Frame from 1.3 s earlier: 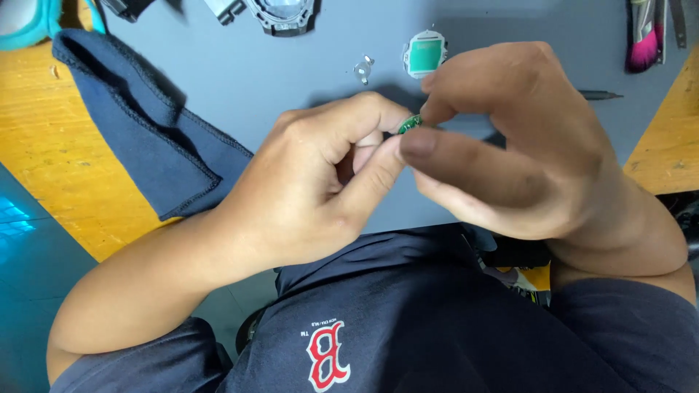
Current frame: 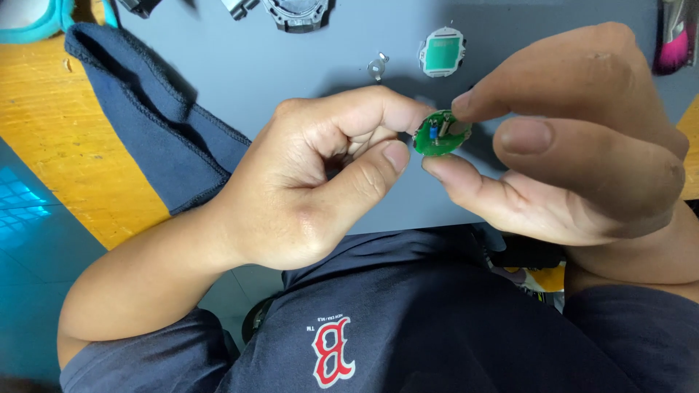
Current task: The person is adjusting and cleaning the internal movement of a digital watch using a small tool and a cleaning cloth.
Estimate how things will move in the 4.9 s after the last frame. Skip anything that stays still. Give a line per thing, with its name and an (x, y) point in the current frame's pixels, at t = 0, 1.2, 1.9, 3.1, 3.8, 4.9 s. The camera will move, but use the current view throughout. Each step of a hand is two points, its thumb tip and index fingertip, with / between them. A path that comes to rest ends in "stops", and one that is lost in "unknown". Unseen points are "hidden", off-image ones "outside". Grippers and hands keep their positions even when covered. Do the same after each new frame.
round green watch circuit board: (441, 133) (444, 53) (442, 54) (450, 52) (454, 46) (451, 47)
left hand: (405, 145)/(435, 153) (348, 102)/(382, 71) (356, 115)/(389, 84) (396, 118)/(411, 80) (393, 112)/(402, 73) (405, 120)/(420, 88)
right hand: (424, 154)/(508, 135) (447, 69)/(466, 28) (443, 72)/(465, 30) (462, 72)/(454, 3) (456, 55)/outside (450, 57)/(452, 1)

